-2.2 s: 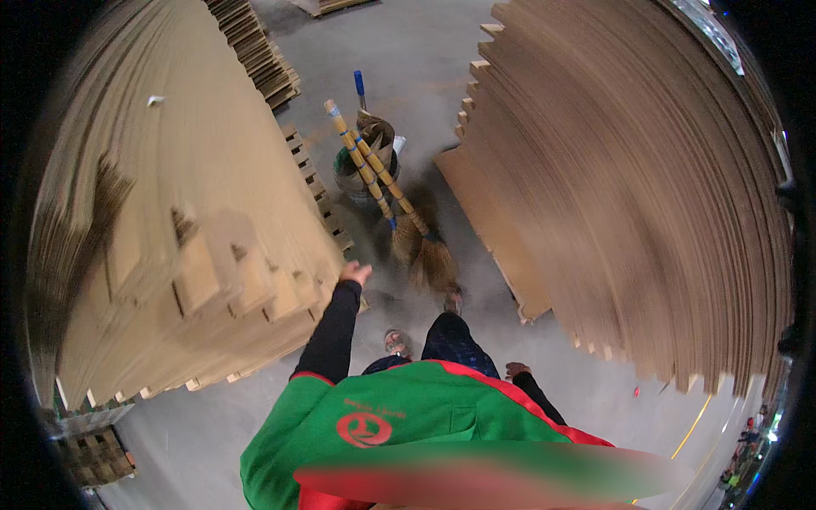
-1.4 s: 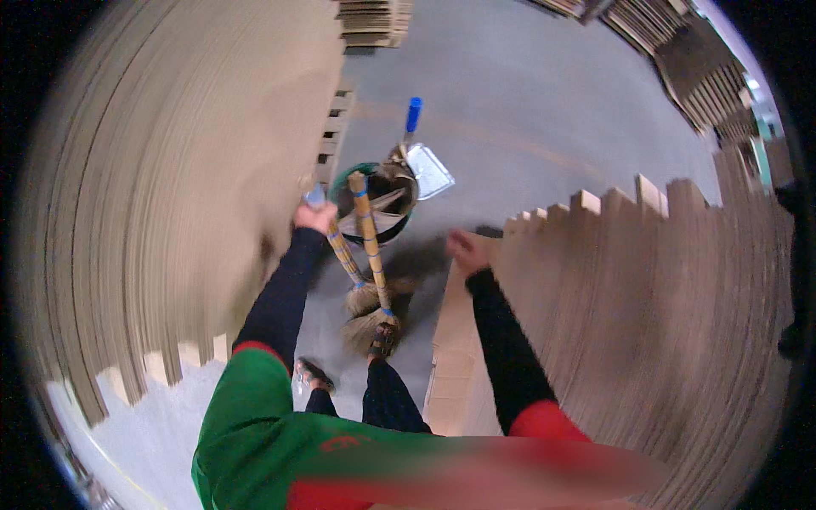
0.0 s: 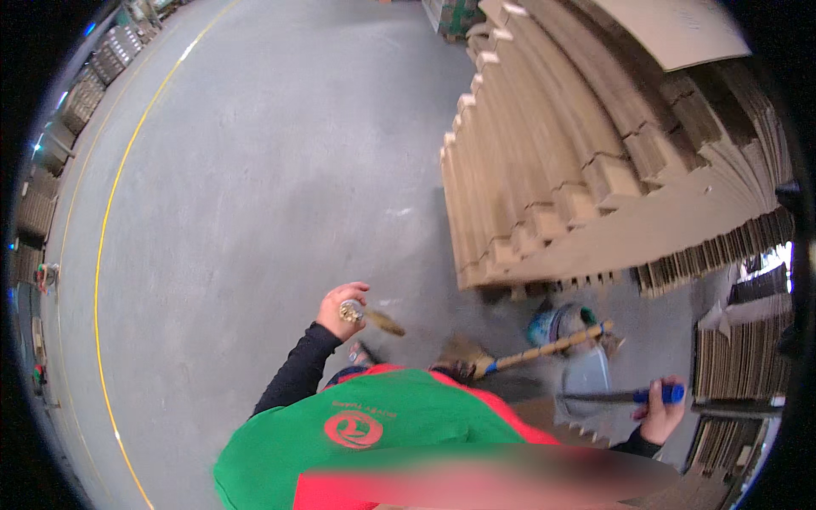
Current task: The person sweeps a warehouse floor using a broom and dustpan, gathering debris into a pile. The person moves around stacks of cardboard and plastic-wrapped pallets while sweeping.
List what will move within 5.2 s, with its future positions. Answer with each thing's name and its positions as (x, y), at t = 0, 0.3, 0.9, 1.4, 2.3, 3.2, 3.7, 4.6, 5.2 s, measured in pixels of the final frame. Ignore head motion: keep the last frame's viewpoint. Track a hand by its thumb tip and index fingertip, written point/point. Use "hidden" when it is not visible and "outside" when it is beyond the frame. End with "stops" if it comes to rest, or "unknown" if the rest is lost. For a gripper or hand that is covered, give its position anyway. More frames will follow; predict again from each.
straw broom with blue-banded yellow handle: (365, 315) (317, 321) (302, 340) (306, 330) (261, 442) (174, 337) (150, 388) (155, 456) (153, 455)
long-handled dustpan with blue grip: (589, 385) (472, 343) (397, 239) (397, 240) (421, 225) stops
left hand: (360, 318)/(362, 303) (320, 339)/(323, 329) (323, 341)/(311, 335) (331, 321)/(309, 305) (332, 462)/(329, 464) (261, 457)/(265, 459) (261, 483)/(267, 484) outside (220, 493)/(221, 491)
right hand: (660, 383)/(667, 379) (544, 339)/(555, 326) (392, 220)/(397, 214) (381, 227)/(381, 233) (293, 397)/(293, 395) (188, 301)/(196, 300) (164, 366)/(167, 364) (172, 449)/(175, 448) (175, 458)/(177, 451)

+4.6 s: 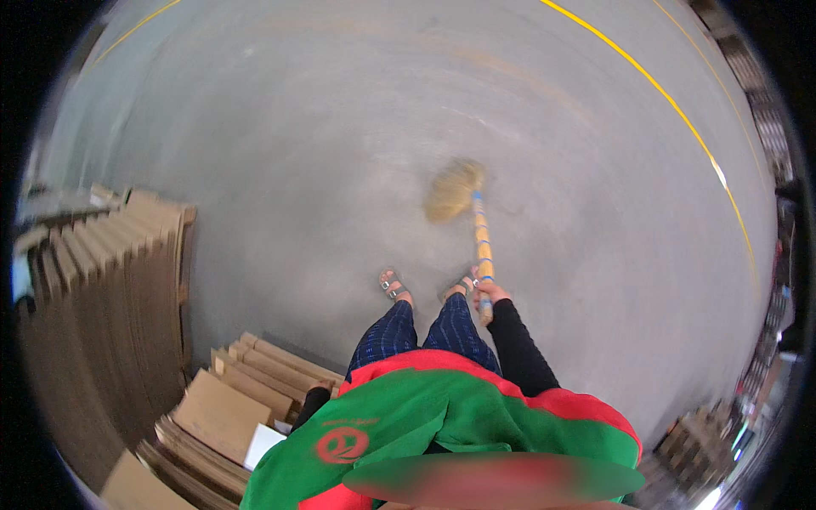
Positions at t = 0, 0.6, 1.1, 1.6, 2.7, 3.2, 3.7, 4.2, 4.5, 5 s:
straw broom with blue-banded yellow handle: (481, 229) (481, 251) (606, 319) (631, 245) (644, 117) (561, 30) (663, 130) (667, 82) (613, 8) (675, 97)
left hand: (334, 375)/(332, 377) (368, 280)/(367, 273) (422, 262)/(418, 255) (436, 225)/(430, 221) (502, 139)/(492, 143) (570, 55)/(562, 51) (553, 76)/(543, 77) (543, 53)/(537, 53) (570, 14)/(564, 14) (572, 8)/(565, 7)
right hand: (477, 281)/(478, 286) (474, 325)/(478, 317) (583, 348)/(583, 351) (609, 289)/(608, 289) (664, 159)/(660, 159) (578, 56)/(575, 57) (665, 147)/(663, 150) (676, 106)/(674, 107) (630, 31)/(626, 33) (669, 102)/(670, 107)

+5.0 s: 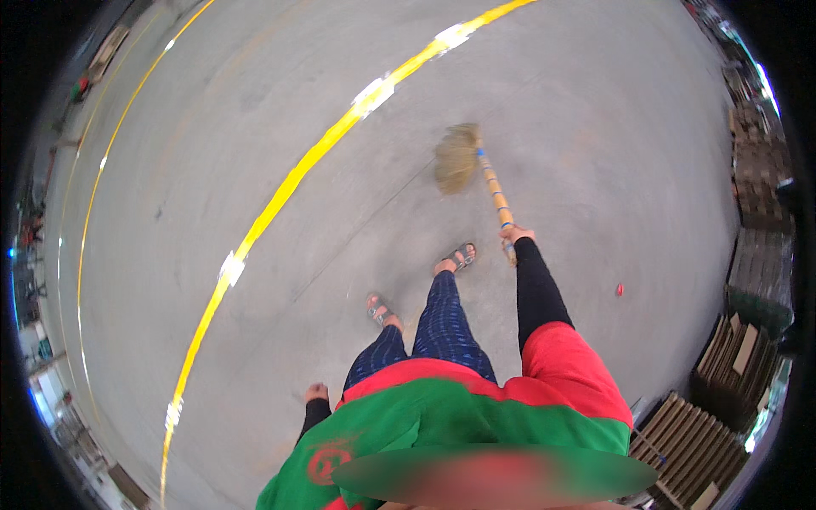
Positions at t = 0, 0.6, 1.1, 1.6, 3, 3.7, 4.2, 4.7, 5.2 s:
straw broom with blue-banded yellow handle: (491, 181) (554, 213) (618, 201) (530, 344) (583, 381) (697, 286) (629, 404) (701, 319) (668, 392)
left hand: (324, 383)/(321, 385) (428, 204)/(425, 200) (489, 167)/(487, 163) (542, 135)/(536, 135) (599, 175)/(592, 172) (675, 224)/(671, 220) (666, 259)/(663, 257) (685, 294)/(683, 290) (685, 295)/(682, 291)
right hand: (501, 234)/(506, 227) (570, 287)/(568, 273) (596, 252)/(601, 248) (502, 349)/(499, 356) (579, 363)/(577, 366) (682, 300)/(677, 303) (629, 380)/(627, 382) (691, 326)/(690, 326) (668, 389)/(663, 394)

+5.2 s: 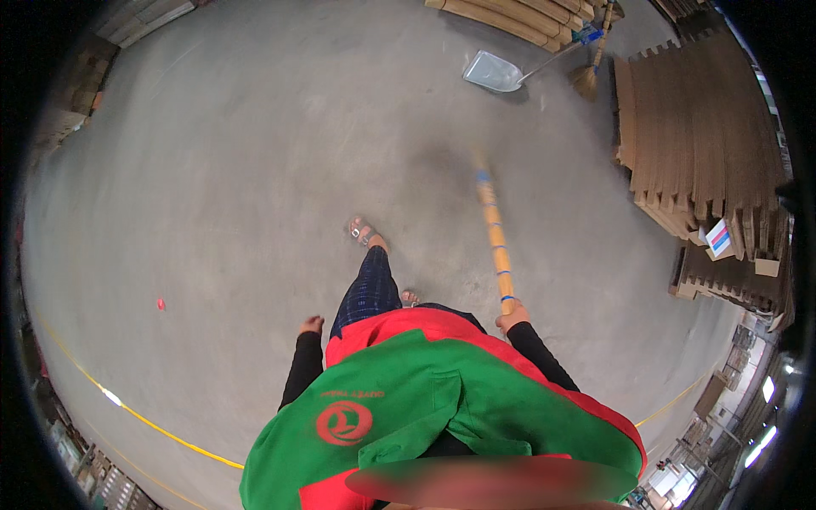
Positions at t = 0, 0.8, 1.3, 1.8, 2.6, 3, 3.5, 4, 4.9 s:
straw broom with blue-banded yellow handle: (492, 219) (255, 185) (455, 114) (322, 132) (596, 205) (602, 155) (446, 45) (327, 10) (215, 2)
long-handled dustpan with blue grip: (498, 73) (498, 73) (498, 73) (498, 73) (498, 76) (491, 80) (338, 159) (312, 206) (294, 142)
left hand: (321, 317)/(318, 315) (298, 269)/(300, 268) (322, 327)/(323, 326) (277, 208)/(273, 207) (591, 58)/(583, 45) (532, 45)/(532, 39) (388, 124)/(388, 113) (319, 137)/(310, 127) (256, 68)/(245, 70)
right hand: (499, 315)/(506, 299) (340, 218)/(335, 208) (440, 159)/(445, 159) (393, 175)/(388, 161) (588, 276)/(592, 279) (591, 180)/(589, 186) (463, 86)/(465, 79) (399, 20)/(389, 16) outside

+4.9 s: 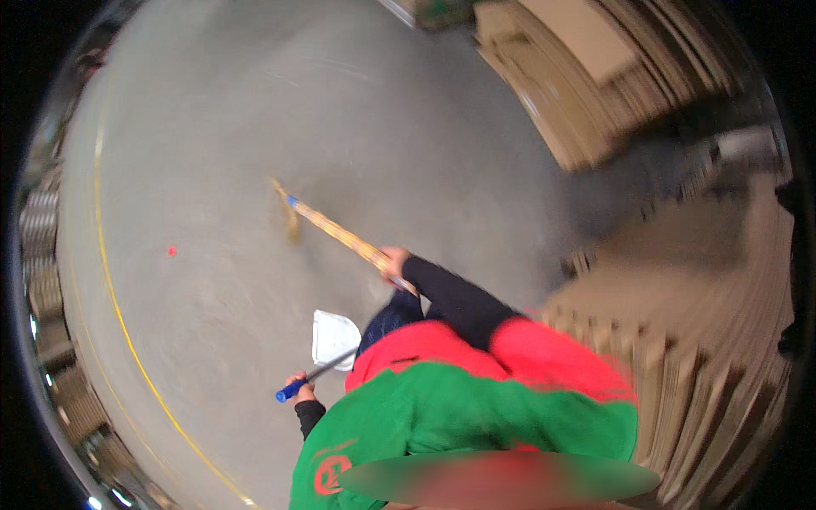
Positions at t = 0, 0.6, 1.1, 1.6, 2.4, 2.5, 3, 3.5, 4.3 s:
straw broom with blue-banded yellow handle: (329, 228) hidden hidden (296, 227) (337, 305) (356, 312) (278, 238) (293, 324) (235, 259)
long-handled dustpan with blue grip: (333, 347) (348, 332) (415, 362) (469, 339) (463, 326) (462, 325) (461, 327) (461, 328) (452, 330)
left hand: (312, 392)/(304, 389) (335, 363)/(332, 356) (417, 378)/(414, 372) (483, 364)/(474, 370) (467, 344)/(476, 348) (466, 343)/(476, 347) (466, 334)/(475, 340) (461, 334)/(470, 333) (471, 265)/(489, 257)
right hand: (380, 271)/(381, 271) (511, 218)/(512, 216) (423, 170)/(425, 171) (315, 217)/(318, 216) (374, 238)/(367, 240) (385, 246)/(379, 248) (309, 195)/(305, 195) (322, 262)/(316, 263) (258, 234)/(257, 232)

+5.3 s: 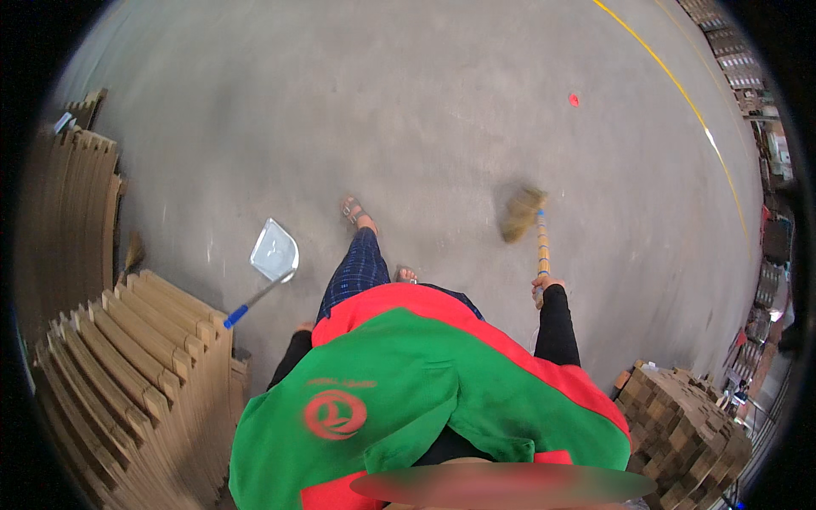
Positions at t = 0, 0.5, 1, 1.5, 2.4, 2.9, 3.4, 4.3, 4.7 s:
straw broom with blue-banded yellow handle: (542, 242) (378, 131) (425, 128) (570, 157) (535, 127) (591, 115) outside (628, 102) (622, 61)
left hand: (319, 326)/(311, 321) (290, 180)/(290, 180) (282, 247)/(279, 249) (350, 112)/(348, 111) (341, 176)/(333, 177) (370, 93)/(364, 93) (398, 37)/(393, 38) (485, 6)/(480, 6) (432, 33)/(422, 36)
right hand: (533, 282)/(536, 284) (422, 197)/(423, 195) (448, 175)/(450, 175) (548, 193)/(553, 194) (546, 167)/(546, 171) (572, 131)/(578, 136) (461, 28)/(459, 29) (620, 117)/(622, 122) (615, 74)/(618, 80)

